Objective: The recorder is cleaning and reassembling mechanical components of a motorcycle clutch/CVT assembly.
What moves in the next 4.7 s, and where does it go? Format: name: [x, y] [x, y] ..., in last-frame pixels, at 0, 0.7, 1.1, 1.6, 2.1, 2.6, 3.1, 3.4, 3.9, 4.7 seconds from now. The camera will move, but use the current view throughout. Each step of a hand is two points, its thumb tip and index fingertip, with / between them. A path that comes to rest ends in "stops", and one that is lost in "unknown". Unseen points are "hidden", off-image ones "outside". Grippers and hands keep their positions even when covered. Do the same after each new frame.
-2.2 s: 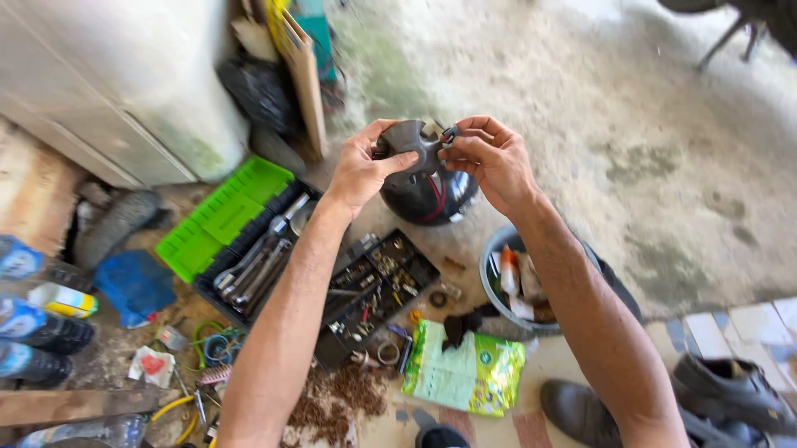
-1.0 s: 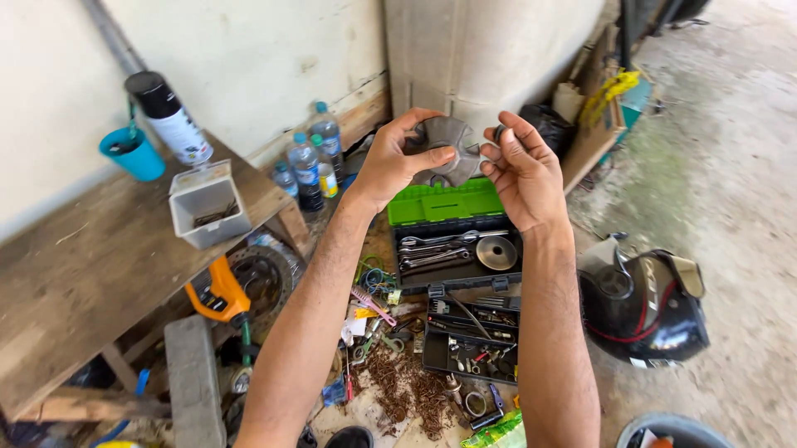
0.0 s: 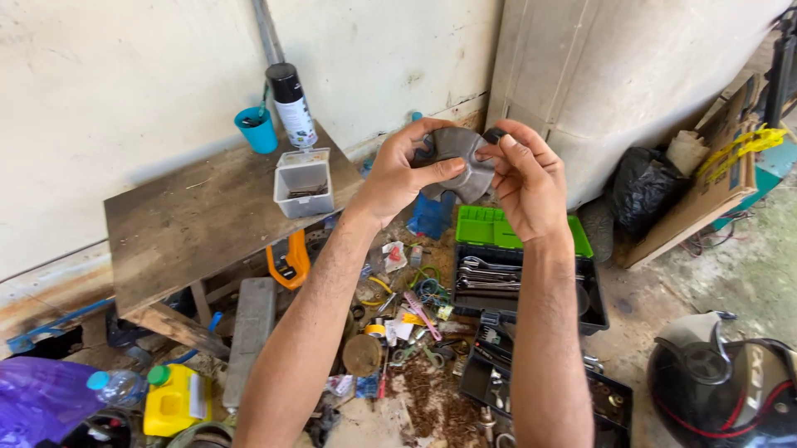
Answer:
grey metal ramp plate: [458, 164] [399, 151] [358, 131] [331, 134] [339, 134] [372, 143] [426, 169] [461, 204] [523, 257] hidden
small black slider clip: [494, 134] [442, 133] [402, 125] [361, 130] hidden hidden hidden hidden hidden hidden
left hand: [461, 166]/[459, 131] [401, 148]/[398, 114] [361, 123]/[357, 93] [331, 120]/[327, 97] [322, 100]/[331, 97] [328, 91]/[369, 107] [410, 133]/[427, 137] [452, 178]/[460, 179] [496, 252]/[495, 249] [519, 301]/[514, 296]
right hand: [511, 139]/[501, 126] [452, 134]/[452, 124] [408, 126]/[410, 114] [364, 131]/[366, 120] [372, 120]/[357, 120] [404, 134]/[390, 136] [406, 179]/[446, 146] [428, 234]/[469, 170] [514, 285]/[534, 239] [542, 296]/[564, 264]

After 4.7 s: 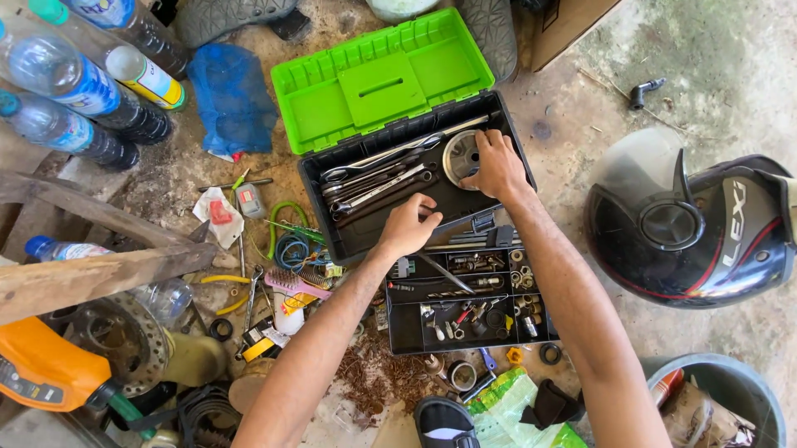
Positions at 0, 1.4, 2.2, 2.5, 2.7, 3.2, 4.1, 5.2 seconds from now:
grey metal ramp plate: hidden [474, 150] [443, 171] [464, 162] [448, 173] [432, 182] [559, 170] [509, 157]
round metal variator pulley: [463, 158] [420, 155] [431, 160] [425, 170] [422, 172] [423, 173] [484, 177] [458, 163]
left hand: [439, 216]/[431, 204] [400, 137]/[421, 140] [407, 151]/[434, 153] [399, 154]/[424, 154] [399, 159]/[424, 159] [404, 172]/[428, 172] [485, 212]/[471, 174] [449, 182]/[454, 163]
right hand: [464, 187]/[480, 129] [462, 172]/[486, 134] [431, 203]/[458, 148] [486, 155]/[463, 157] [468, 166]/[451, 168] [446, 175]/[464, 166] [611, 161]/[573, 148] [536, 150]/[512, 142]

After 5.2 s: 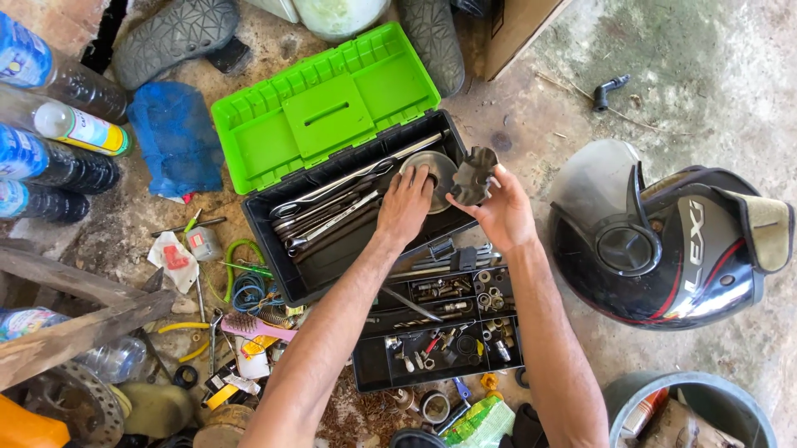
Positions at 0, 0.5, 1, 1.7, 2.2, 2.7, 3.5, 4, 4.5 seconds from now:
grey metal ramp plate: [474, 177] [425, 173] [423, 176] [429, 196] [433, 211] stops
round metal variator pulley: [428, 180] [442, 194] stops
pink brush: [255, 327] [255, 327] [255, 327] [255, 327] [255, 327] [255, 327] [287, 305] [222, 307] [161, 274]
silver ring wrench: [213, 339] [213, 339] [213, 339] [213, 339] [213, 339] [213, 339] [213, 339] [203, 326] [44, 405]
left hand: [421, 200]/[424, 180] [404, 216]/[401, 187] [385, 217]/[389, 200] [347, 237]/[340, 214] [206, 359]/[187, 345] [241, 359]/[237, 347] [248, 346]/[240, 340] [191, 351]/[214, 343] outside/[79, 435]
right hand: [501, 168]/[477, 160] [419, 191]/[434, 158] [418, 193]/[428, 162] [393, 209]/[392, 164] [267, 349]/[246, 306] [286, 420]/[287, 387] [313, 325]/[313, 313] [238, 336]/[250, 333] [156, 343]/[188, 331]

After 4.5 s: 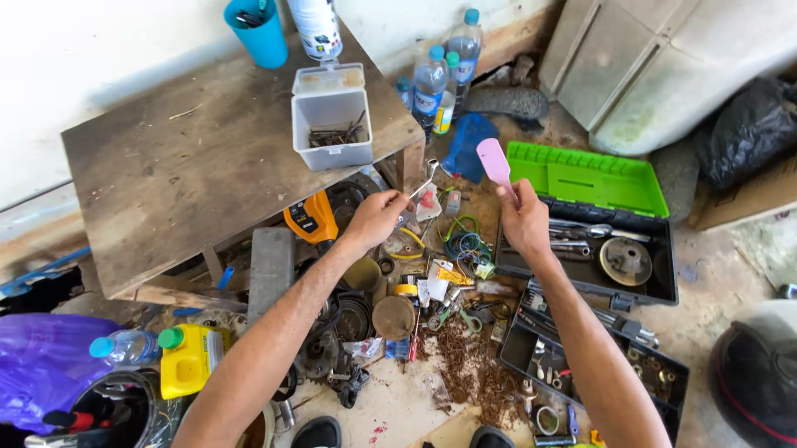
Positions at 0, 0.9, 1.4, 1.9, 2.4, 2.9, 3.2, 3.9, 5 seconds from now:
pink brush: [498, 168] [440, 168] [462, 159] [443, 187] [479, 172] [450, 175] [481, 162] [460, 167] [493, 173]
silver ring wrench: [421, 184] [410, 192] [406, 173] [405, 167] [422, 131] [414, 163] [396, 143] [378, 144] [457, 192]
left hand: [406, 197]/[413, 212] [397, 202]/[407, 230] [396, 189]/[410, 200] [391, 155]/[401, 153] [407, 126]/[414, 121] [376, 95]/[384, 142] [302, 78]/[340, 127] [283, 94]/[325, 139] [416, 130]/[418, 163]
right hand: [500, 188]/[510, 196] [455, 183]/[449, 187] [477, 175]/[473, 178] [461, 197]/[461, 195] [497, 183]/[496, 180] [465, 190]/[461, 209] [495, 177]/[488, 199] [476, 182]/[476, 198] [480, 205]/[475, 203]

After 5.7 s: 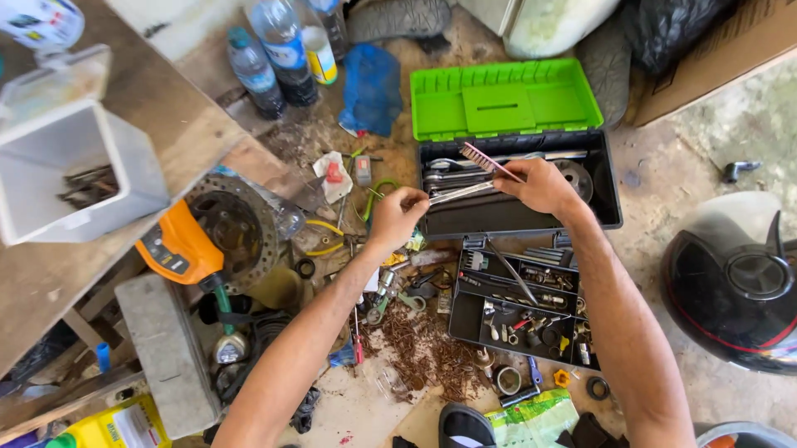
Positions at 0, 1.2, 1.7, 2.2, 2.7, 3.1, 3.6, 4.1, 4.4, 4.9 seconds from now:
pink brush: [489, 163] [475, 162] [379, 199] [347, 244] [362, 240] [361, 244] [372, 234] [378, 235] [384, 227] [385, 225]
left hand: [426, 203]/[425, 196] [427, 199]/[432, 186] [369, 228]/[368, 221] [337, 291]/[346, 272] [308, 273]/[314, 253] [317, 277]/[316, 253] [362, 293]/[363, 272] [376, 277]/[375, 272] [380, 276]/[379, 261] [372, 265]/[372, 263]
right hand: [497, 185]/[498, 179] [478, 175]/[488, 170] [386, 216]/[396, 217] [362, 280]/[365, 260] [368, 283]/[378, 254] [368, 291]/[374, 257] [373, 290]/[381, 257] [379, 295]/[383, 258] [382, 286]/[386, 258] [382, 284]/[382, 250]

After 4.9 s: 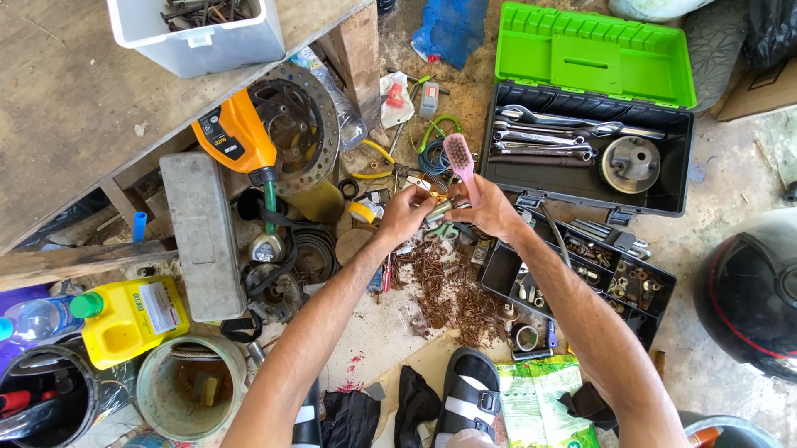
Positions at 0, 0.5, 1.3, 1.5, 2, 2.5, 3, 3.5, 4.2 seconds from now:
pink brush: [462, 162] [472, 163] [481, 162] [489, 160] [477, 177] [473, 175] [482, 167] [507, 147] [410, 173]
shiny metal cylindrical bushing: [438, 210] [442, 207] [454, 205] [455, 195] [440, 198] [449, 218] [448, 225] [451, 195] [404, 191]
left hand: [433, 202]/[432, 202] [450, 221]/[448, 202] [439, 237]/[438, 237] [457, 226]/[449, 212] [437, 182]/[444, 192] [457, 227]/[451, 220] [440, 208]/[447, 224] [451, 231]/[448, 190] [423, 197]/[422, 179]
right hand: [446, 220]/[452, 187] [458, 209]/[460, 190] [467, 196]/[474, 191] [473, 189]/[477, 190] [465, 211]/[468, 206] [451, 214]/[462, 202] [459, 216]/[476, 203] [476, 189]/[491, 182] [438, 198]/[425, 167]

